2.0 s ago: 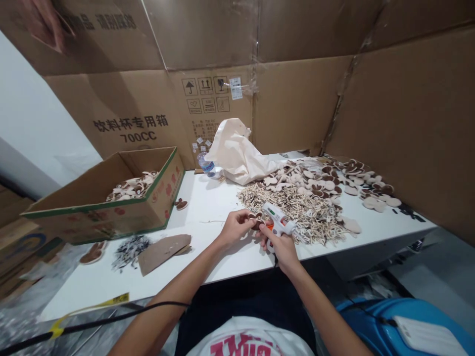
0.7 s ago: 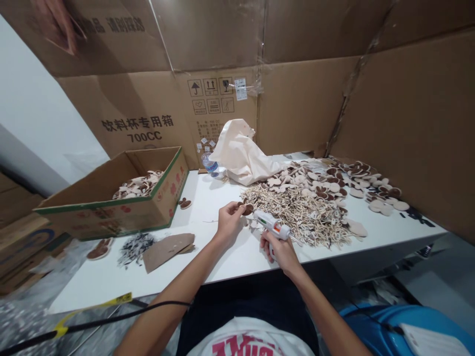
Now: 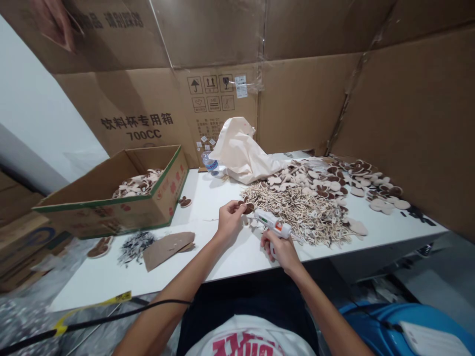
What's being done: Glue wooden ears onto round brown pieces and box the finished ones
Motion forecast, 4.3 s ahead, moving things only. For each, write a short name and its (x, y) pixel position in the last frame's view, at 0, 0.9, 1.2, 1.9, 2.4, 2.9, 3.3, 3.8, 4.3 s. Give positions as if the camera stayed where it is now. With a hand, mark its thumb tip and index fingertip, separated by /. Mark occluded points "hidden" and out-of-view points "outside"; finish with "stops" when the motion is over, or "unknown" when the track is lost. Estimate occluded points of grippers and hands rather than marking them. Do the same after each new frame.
white hot glue gun: (273, 223) (274, 223) (274, 223) (274, 224) (283, 222) (291, 219) (291, 219) (298, 219) (299, 219)
brown bunny-shaped piece: (247, 208) (247, 208) (247, 208) (247, 208) (246, 208) (264, 228) (265, 229) (271, 225) (271, 225)
left hand: (249, 204)/(248, 207) (249, 203)/(247, 207) (249, 203)/(247, 207) (249, 203)/(247, 207) (247, 204)/(246, 209) (266, 223)/(262, 228) (267, 224)/(263, 230) (257, 229)/(257, 229) (257, 229)/(256, 229)
right hand: (265, 232)/(264, 247) (266, 234)/(265, 246) (266, 233)/(265, 246) (265, 234)/(265, 247) (270, 228)/(268, 227) (270, 221)/(271, 226) (269, 222)/(271, 222) (276, 219)/(280, 222) (276, 218)/(280, 223)

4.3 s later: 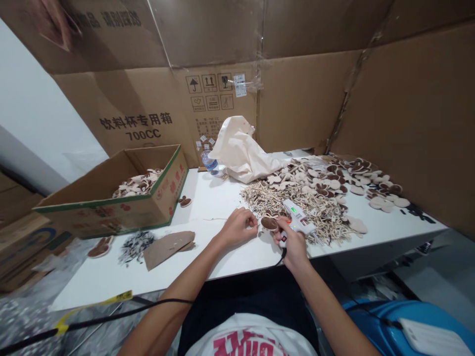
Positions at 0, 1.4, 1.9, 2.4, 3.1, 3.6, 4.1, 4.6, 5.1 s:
small light wooden cutout: (259, 232) (267, 223) (266, 223) (266, 225) (266, 225) hidden hidden hidden hidden
left hand: (256, 228)/(256, 227) (266, 226)/(264, 225) (267, 227)/(263, 226) (262, 218)/(260, 220) (270, 229)/(270, 235) stops

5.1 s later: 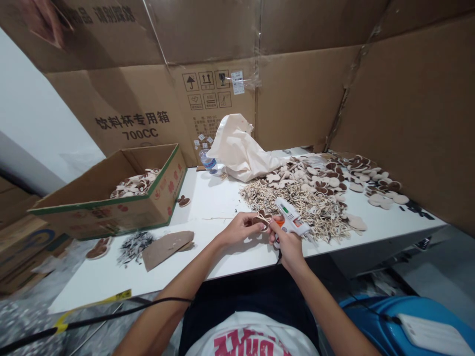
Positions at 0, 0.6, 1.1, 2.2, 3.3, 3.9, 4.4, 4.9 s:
brown bunny-shaped piece: (262, 221) (262, 218) (261, 215) (262, 216) (180, 156) hidden hidden hidden
white plastic bag: (238, 150) (238, 150) (238, 150) (238, 150) (238, 150) (238, 150) (241, 143) (230, 126)
left hand: (268, 226)/(268, 233) (271, 225)/(273, 231) (266, 218)/(264, 224) (263, 215)/(254, 225) (177, 160)/(165, 154) (209, 155)/(201, 143) (230, 129)/(223, 132) (212, 76)/(214, 86)
right hand: (269, 218)/(270, 220) (269, 217)/(271, 222) (271, 216)/(271, 220) (271, 217)/(272, 220) (272, 216)/(272, 220) (280, 214)/(272, 219) (279, 211)/(269, 221) (275, 213)/(263, 226)

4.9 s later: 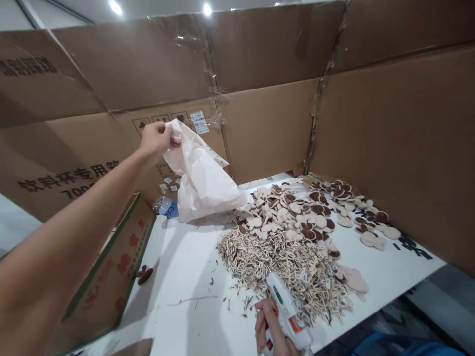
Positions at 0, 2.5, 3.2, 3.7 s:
white plastic bag: (200, 178) (177, 210) stops
left hand: (172, 126)/(176, 134) (296, 230)/(299, 208) (293, 224)/(295, 209) (281, 195)/(279, 181)

